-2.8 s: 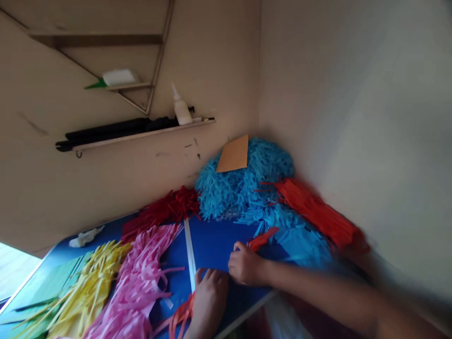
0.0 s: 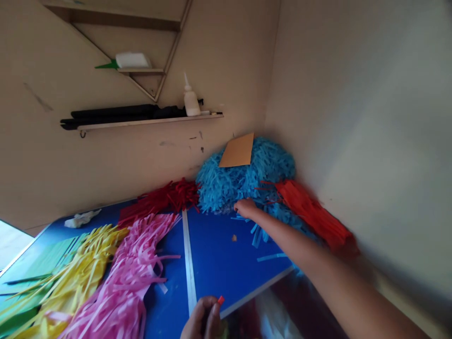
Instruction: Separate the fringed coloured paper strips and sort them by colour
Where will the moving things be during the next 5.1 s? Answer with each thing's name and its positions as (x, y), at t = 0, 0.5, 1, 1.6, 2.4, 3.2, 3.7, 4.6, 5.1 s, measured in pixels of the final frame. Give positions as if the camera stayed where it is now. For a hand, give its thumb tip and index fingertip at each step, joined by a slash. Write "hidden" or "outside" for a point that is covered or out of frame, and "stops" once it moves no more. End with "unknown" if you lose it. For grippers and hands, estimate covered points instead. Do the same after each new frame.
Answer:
orange fringed paper tassel: hidden (222, 311) (241, 323) (241, 329) (259, 326) (261, 327) (263, 331) outside outside
white string with needle: (237, 211) hidden hidden (268, 318) (281, 324) (283, 326) (283, 330) outside (342, 309)
right hand: (235, 213)/(236, 209) (227, 305)/(226, 311) (244, 320)/(246, 311) (252, 325)/(248, 320) (261, 319)/(262, 326) (264, 320)/(267, 329) (266, 322)/(267, 332) outside outside

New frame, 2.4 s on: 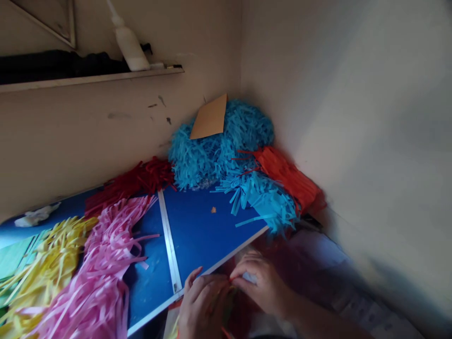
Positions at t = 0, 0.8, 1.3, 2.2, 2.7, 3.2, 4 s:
orange fringed paper tassel: (228, 283) (230, 284) (232, 286) (246, 299) (222, 295) (234, 295) (211, 320)
white string with needle: (249, 278) (250, 278) (250, 281) (260, 287) (301, 255) (298, 272) (222, 275)
left hand: (224, 286)/(228, 285) (226, 285)/(231, 288) (228, 283)/(231, 288) (261, 295)/(256, 300) (233, 281)/(230, 288) (230, 283)/(229, 290) (201, 287)/(202, 283)
right hand: (231, 277)/(231, 283) (233, 277)/(236, 284) (234, 279)/(235, 286) (264, 289)/(261, 287) (428, 206)/(449, 200) outside (220, 272)/(223, 290)

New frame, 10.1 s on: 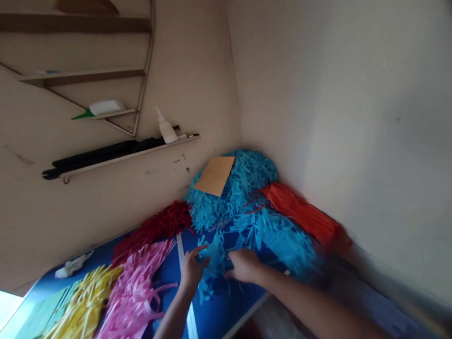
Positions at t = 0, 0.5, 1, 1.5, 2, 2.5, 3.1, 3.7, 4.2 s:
white string with needle: (280, 247) (273, 243) (267, 242) (258, 280) (259, 276) (265, 268) (265, 262) (265, 262) (267, 272)
blue fringed paper tassel: (214, 262) (189, 259) (189, 258) (190, 268) (193, 305) outside outside outside outside
left hand: (208, 256)/(203, 247) (188, 283)/(201, 270) (191, 275)/(200, 273) (187, 294)/(200, 289) (187, 300)/(190, 297) (233, 330)/(229, 308) (246, 328)/(243, 322) (247, 331)/(246, 331) (242, 325)/(244, 330)
right hand: (230, 271)/(232, 262) (246, 208)/(256, 214) (258, 184)/(259, 181) (294, 280)/(285, 282) (295, 298)/(282, 298) (245, 307)/(241, 310) (249, 316)/(248, 321) (259, 302)/(250, 293) (262, 310)/(260, 320)

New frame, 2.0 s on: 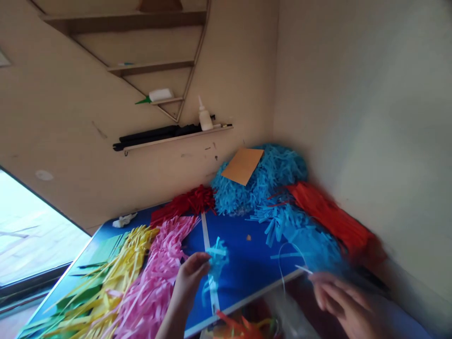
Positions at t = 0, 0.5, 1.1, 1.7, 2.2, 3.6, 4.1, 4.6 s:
white string with needle: (281, 252) (288, 247) (287, 244) (287, 243) (290, 250) (309, 289) hidden hidden
blue fringed paper tassel: (216, 264) (268, 303) (269, 307) (267, 313) (265, 316) (252, 333) (213, 328) hidden
left hand: (212, 259)/(214, 258) (254, 287)/(250, 272) (265, 288)/(261, 286) (266, 291)/(263, 293) (262, 286)/(262, 292) (248, 307)/(250, 308) (262, 333)/(266, 336) (194, 229)/(197, 229)
right hand: (317, 275)/(301, 275) (266, 272)/(262, 275) (268, 281)/(266, 285) (279, 273)/(269, 265) (283, 277)/(279, 286) (332, 254)/(322, 271) unknown

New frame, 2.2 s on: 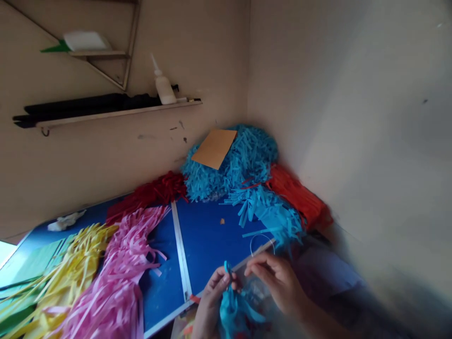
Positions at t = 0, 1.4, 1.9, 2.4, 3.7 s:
white string with needle: (258, 235) (274, 269) hidden hidden hidden
blue fringed paper tassel: (233, 303) (219, 324) (181, 326) hidden hidden
left hand: (231, 274)/(231, 279) (216, 300)/(219, 299) (233, 315)/(236, 316) (158, 225)/(162, 225) unknown
right hand: (250, 264)/(247, 271) (294, 233)/(285, 250) unknown

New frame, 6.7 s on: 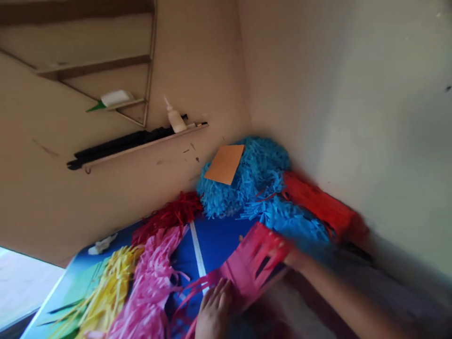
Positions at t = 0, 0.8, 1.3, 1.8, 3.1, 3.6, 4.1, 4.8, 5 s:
dark red fringed paper sheet: (242, 266) (230, 274) (232, 273) (231, 271) (231, 268) (230, 264) (227, 267) stops
left hand: (220, 304)/(231, 290) (216, 281)/(219, 282) (217, 272)/(218, 279) (218, 272)/(220, 271) (219, 268)/(218, 281) (216, 273)/(222, 275) (217, 274)/(222, 276) (216, 274)/(216, 280) (216, 274)/(215, 282)

